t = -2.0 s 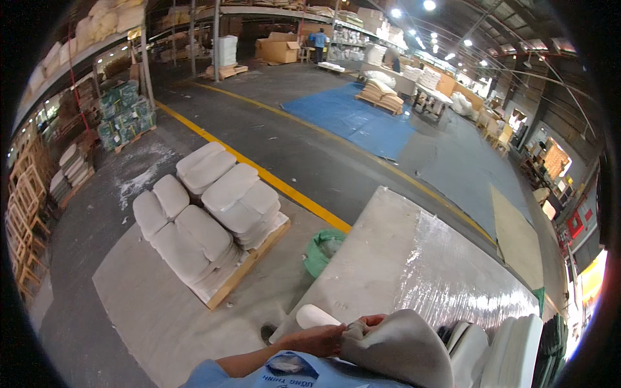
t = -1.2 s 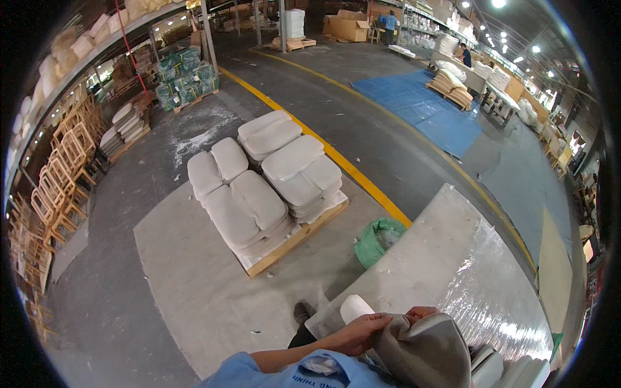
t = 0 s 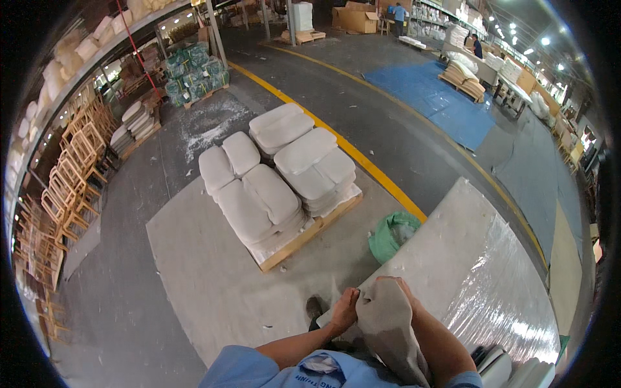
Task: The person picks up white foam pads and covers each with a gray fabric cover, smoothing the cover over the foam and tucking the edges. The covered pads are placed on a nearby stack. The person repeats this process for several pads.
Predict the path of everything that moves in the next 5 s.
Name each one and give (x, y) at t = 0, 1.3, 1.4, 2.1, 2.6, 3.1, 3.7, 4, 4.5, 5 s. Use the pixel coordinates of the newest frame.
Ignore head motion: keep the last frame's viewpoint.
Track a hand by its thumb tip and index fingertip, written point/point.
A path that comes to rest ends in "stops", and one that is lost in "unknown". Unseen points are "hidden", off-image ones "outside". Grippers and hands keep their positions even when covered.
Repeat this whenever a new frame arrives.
gray fabric cover: (390, 328) (433, 332) (427, 331) (421, 328) (368, 314) (366, 323) (357, 321) (351, 326) (363, 318) (368, 314)
left hand: (360, 292)/(358, 290) (369, 308)/(380, 290) (365, 307)/(378, 291) (368, 299)/(373, 295) (338, 271)/(346, 269) (412, 305)/(418, 315) (371, 355)/(369, 368) (373, 364)/(379, 380) (386, 358)/(392, 358) (388, 354)/(392, 356)
right hand: (372, 298)/(377, 291) (480, 370)/(482, 373) (472, 376)/(476, 379) outside outside/(391, 381) outside/(361, 384) (353, 373)/(365, 356) (355, 370)/(358, 368) (368, 362)/(365, 373) (364, 361)/(370, 372)

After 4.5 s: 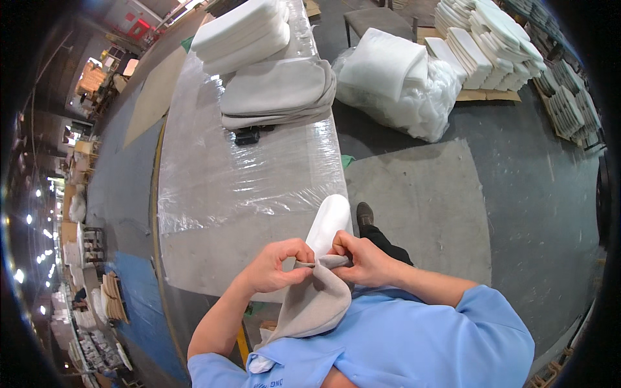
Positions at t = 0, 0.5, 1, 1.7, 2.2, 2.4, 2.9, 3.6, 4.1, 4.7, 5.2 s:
gray fabric cover: (312, 303) (308, 296) (321, 295) (312, 297) (308, 302) (309, 297) (300, 287) (296, 283) (294, 272) (298, 254) (306, 256)
white foam pad: (328, 228) (328, 228) (328, 228) (328, 228) (328, 228) (328, 228) (328, 228) (328, 228) (326, 210) (329, 204) hidden
left hand: (309, 274)/(304, 270) (310, 261)/(307, 256) (318, 260)/(328, 253) (331, 256)/(330, 252) (329, 270)/(329, 258) (331, 260)/(330, 254) (332, 256)/(326, 264) (327, 247)/(312, 250) (337, 227)/(345, 215) (335, 198)/(333, 197) (338, 202)/(339, 210)
right hand: (330, 272)/(341, 256) (336, 264)/(337, 252) (342, 266)/(332, 272) (340, 272)/(332, 235) (342, 267)/(341, 262) (340, 265)/(338, 260) (340, 253)/(346, 251) (334, 252)/(326, 257) (341, 233)/(336, 225) (340, 202)/(335, 204) (341, 206)/(337, 216)

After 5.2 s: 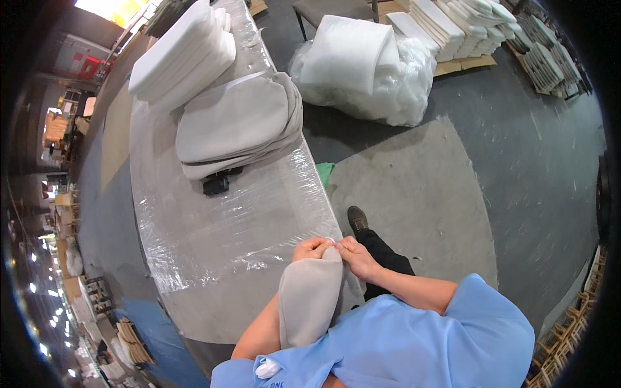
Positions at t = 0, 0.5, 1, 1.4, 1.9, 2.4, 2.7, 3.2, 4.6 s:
gray fabric cover: (310, 296) (331, 302) (339, 301) (336, 304) (344, 303) (341, 305) (335, 312) (331, 317) (337, 322)
white foam pad: hidden hidden hidden (340, 255) (340, 257) (339, 258) (330, 270) hidden (311, 308)
left hand: (332, 242)/(334, 248) (359, 246)/(357, 249) (356, 242)/(350, 245) (333, 271)/(329, 276) (324, 290)/(314, 294) (304, 305)/(294, 304) (305, 309)/(298, 308) (307, 329)/(304, 322) (303, 325)/(303, 320)
right hand: (336, 245)/(334, 253) (362, 251)/(355, 262) (354, 249)/(346, 253) (357, 249)/(349, 247) (364, 241)/(354, 242) (364, 240)/(358, 242) (324, 244)/(338, 244) (320, 278)/(326, 273) (321, 278)/(332, 275)

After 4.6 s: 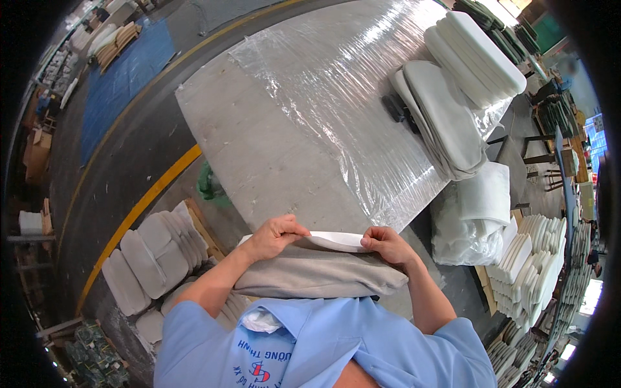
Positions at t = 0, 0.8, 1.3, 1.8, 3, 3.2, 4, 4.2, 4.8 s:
gray fabric cover: (320, 272) (321, 272) (314, 258) (294, 255) (335, 250) (324, 262) (331, 273) (330, 280) (331, 284)
white foam pad: (325, 241) (323, 239) hidden hidden (411, 219) (393, 244) (379, 247) (380, 255) (373, 253)
left hand: (299, 239)/(308, 237) (310, 244)/(317, 241) (280, 231)/(274, 227) (285, 263)/(289, 259) (350, 213)/(346, 212) (342, 232)/(336, 230) (365, 247)/(366, 237) (362, 256)/(361, 245) (358, 257)/(363, 257)
right hand: (360, 238)/(364, 246) (362, 239)/(360, 236) (359, 237)/(364, 232) (330, 298)/(315, 256) (327, 297)/(326, 268) (315, 311)/(317, 281) (388, 257)/(385, 253) (384, 274)/(380, 273) (382, 259)/(380, 259)

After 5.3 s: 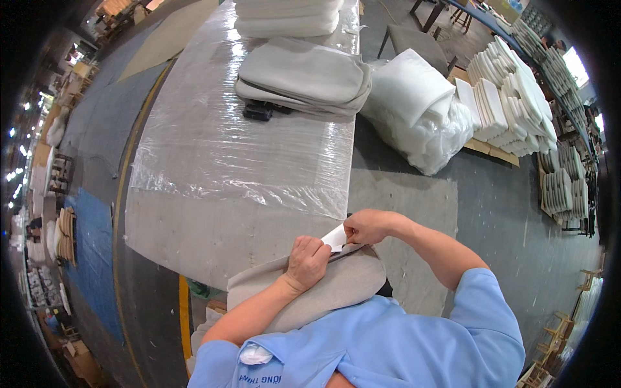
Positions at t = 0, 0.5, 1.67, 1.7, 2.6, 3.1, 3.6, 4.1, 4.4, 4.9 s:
gray fabric cover: (320, 291) (320, 288) (315, 272) (314, 271) (300, 261) (324, 279) (336, 281) (324, 279) stops
white foam pad: (335, 239) (334, 237) hidden hidden (347, 230) (365, 242) (369, 248) (356, 248) (354, 245) (359, 252)
left hand: (329, 252)/(327, 255) (328, 250)/(327, 250) (327, 235)/(318, 240) (328, 234)/(320, 239) (326, 230)/(317, 237) (346, 246)/(334, 249) (358, 243)/(345, 245) (356, 238)/(344, 242) (355, 237)/(343, 240) (363, 244)/(351, 244)
right hand: (350, 243)/(354, 238) (345, 242)/(348, 240) (339, 229)/(335, 225) (340, 228)/(336, 224) (353, 235)/(339, 231) (381, 248)/(353, 240) (372, 253)/(350, 250) (359, 254)/(339, 252) (354, 252)/(339, 247) (347, 255)/(339, 253)

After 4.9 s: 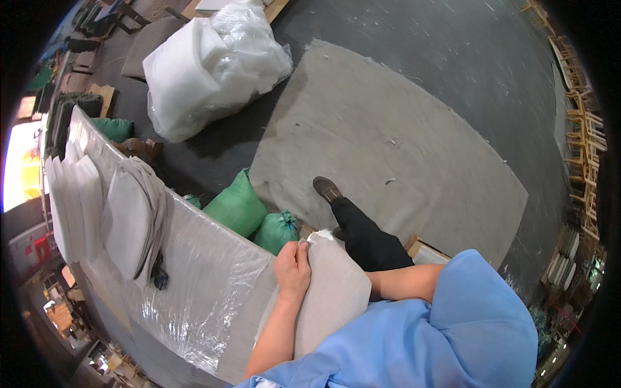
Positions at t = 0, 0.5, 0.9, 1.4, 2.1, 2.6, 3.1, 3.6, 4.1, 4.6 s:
gray fabric cover: (325, 294) (322, 299) (323, 298) (330, 289) (336, 288) (325, 296) (328, 298) (315, 295) (315, 297) (306, 299)
white foam pad: (320, 236) (309, 243) (311, 241) hidden hidden hidden hidden hidden hidden hidden
left hand: (306, 243)/(300, 255) (308, 250)/(303, 254) (310, 247)/(304, 252) (311, 236)/(305, 246) (312, 230)/(311, 240) (323, 254)/(324, 239) (329, 243)/(337, 241) (302, 265)/(306, 250) (300, 258)/(306, 244) (283, 273)/(289, 259)
right hand: (321, 243)/(317, 246) (317, 239)/(314, 234) (318, 247)/(318, 239) (315, 229)/(324, 231) (315, 235)/(319, 239) (312, 239)/(310, 243) (326, 241)/(315, 245) (353, 192)/(331, 209) (311, 204)/(297, 236) (332, 193)/(317, 211)

